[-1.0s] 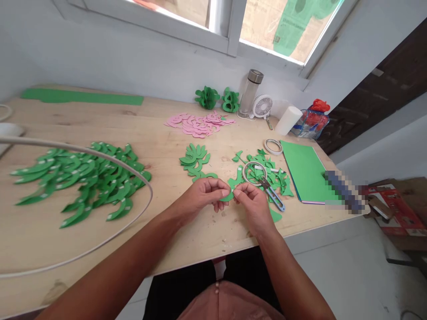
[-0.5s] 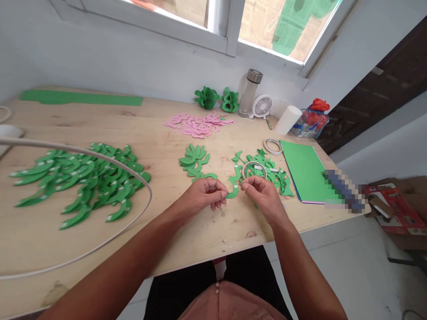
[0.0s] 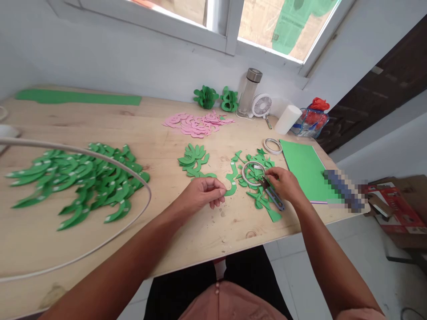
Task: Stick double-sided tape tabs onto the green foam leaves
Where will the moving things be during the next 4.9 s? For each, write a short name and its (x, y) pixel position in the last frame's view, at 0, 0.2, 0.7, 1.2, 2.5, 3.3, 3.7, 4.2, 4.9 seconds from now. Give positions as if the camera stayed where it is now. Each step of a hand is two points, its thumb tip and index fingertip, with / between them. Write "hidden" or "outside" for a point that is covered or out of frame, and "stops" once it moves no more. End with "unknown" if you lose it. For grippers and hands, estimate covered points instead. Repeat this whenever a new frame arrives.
right hand: (270, 177)/(265, 176) (268, 176)/(264, 176) (269, 177)/(262, 177) (267, 178)/(264, 180) (266, 177)/(265, 180) (266, 177)/(266, 180) (267, 178)/(266, 180) (267, 177)/(267, 180) (243, 189)/(241, 193)

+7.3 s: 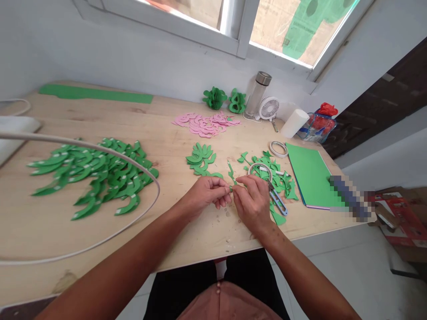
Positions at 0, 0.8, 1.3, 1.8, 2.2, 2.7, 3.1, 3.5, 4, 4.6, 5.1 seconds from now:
left hand: (233, 191)/(229, 196) (233, 189)/(230, 194) (236, 190)/(232, 195) (236, 192)/(232, 196) (236, 192)/(234, 196) (237, 190)/(233, 197) (237, 192)/(232, 198) (233, 183)/(231, 180) (233, 184)/(230, 184) stops

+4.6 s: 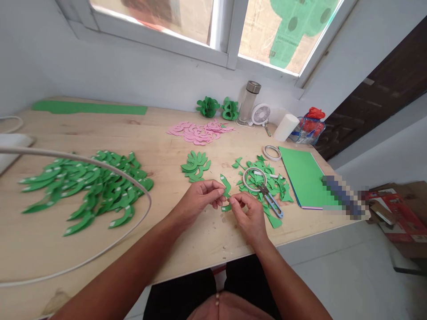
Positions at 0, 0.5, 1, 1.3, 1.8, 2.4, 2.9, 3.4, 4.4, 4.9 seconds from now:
right hand: (231, 200)/(228, 206) (230, 197)/(229, 206) (227, 198)/(225, 206) (227, 198)/(224, 205) (234, 192)/(229, 197) (231, 188)/(231, 195) (233, 189)/(232, 196) (233, 190)/(231, 197) (228, 197)/(225, 201) (271, 191)/(269, 191)

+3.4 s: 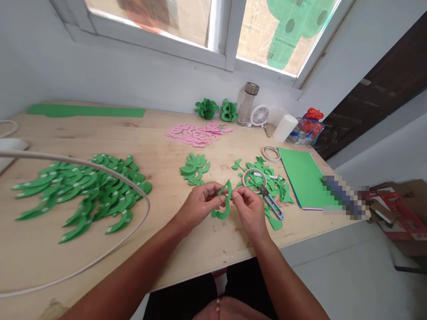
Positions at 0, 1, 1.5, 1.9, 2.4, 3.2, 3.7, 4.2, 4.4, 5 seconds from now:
green foam leaf piece: (226, 200) (220, 199) (220, 198) (221, 198) (220, 198) (219, 198) (219, 198) (214, 191) stops
white double-sided tape roll: (254, 180) (254, 180) (254, 180) (254, 180) (254, 180) (255, 181) (254, 181) (252, 178) (248, 178) (224, 174)
blue-handled thread snips: (272, 204) (272, 204) (272, 204) (270, 197) (274, 192) (275, 180) (276, 184) (275, 179) (270, 178) (246, 181)
right hand: (233, 193)/(231, 199) (229, 199)/(226, 204) (271, 193)/(270, 192) (266, 198)/(267, 194) (272, 195)/(269, 195) (265, 183)/(271, 189) (263, 182)/(270, 185) (261, 176)/(265, 179) (259, 174)/(261, 179) (238, 173)/(240, 178)

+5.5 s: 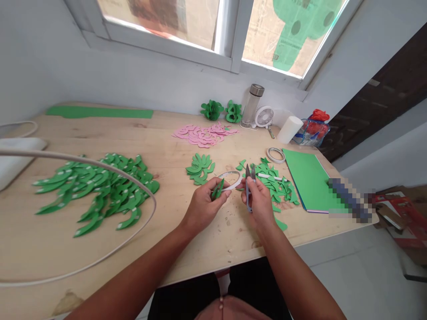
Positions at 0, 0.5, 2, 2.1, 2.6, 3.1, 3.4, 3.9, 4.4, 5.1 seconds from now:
white double-sided tape roll: (229, 180) (231, 181) (232, 181) (232, 181) (232, 183) (235, 186) (236, 191) stops
blue-handled thread snips: (250, 186) (249, 188) (241, 192) (241, 192) (242, 192) (242, 192) (242, 192) (242, 195) (243, 195) (248, 194)
left hand: (231, 192)/(229, 192) (232, 191)/(227, 190) (232, 190)/(227, 191) (232, 190)/(227, 191) (231, 190)/(232, 181) (232, 191)/(234, 181) (232, 189)/(235, 180) (233, 189)/(234, 181) (236, 193)/(240, 190) (235, 191)/(231, 198)
right hand: (248, 176)/(243, 182) (251, 193)/(240, 194) (239, 198)/(233, 194) (239, 198)/(233, 194) (239, 198)/(234, 193) (239, 197)/(234, 192) (238, 197)/(233, 190) (238, 201)/(231, 193) (240, 203)/(234, 194) (246, 201)/(240, 196)

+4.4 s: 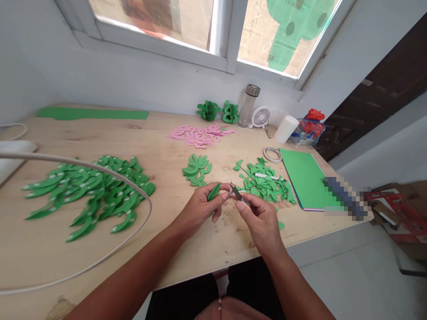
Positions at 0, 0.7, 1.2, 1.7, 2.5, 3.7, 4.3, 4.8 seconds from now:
left hand: (232, 193)/(236, 190) (230, 191)/(227, 199) stops
right hand: (236, 203)/(230, 194) (242, 201)/(237, 196) (244, 200)/(238, 196) (244, 199)/(239, 195) (240, 201)/(235, 193) (237, 202)/(234, 194) stops

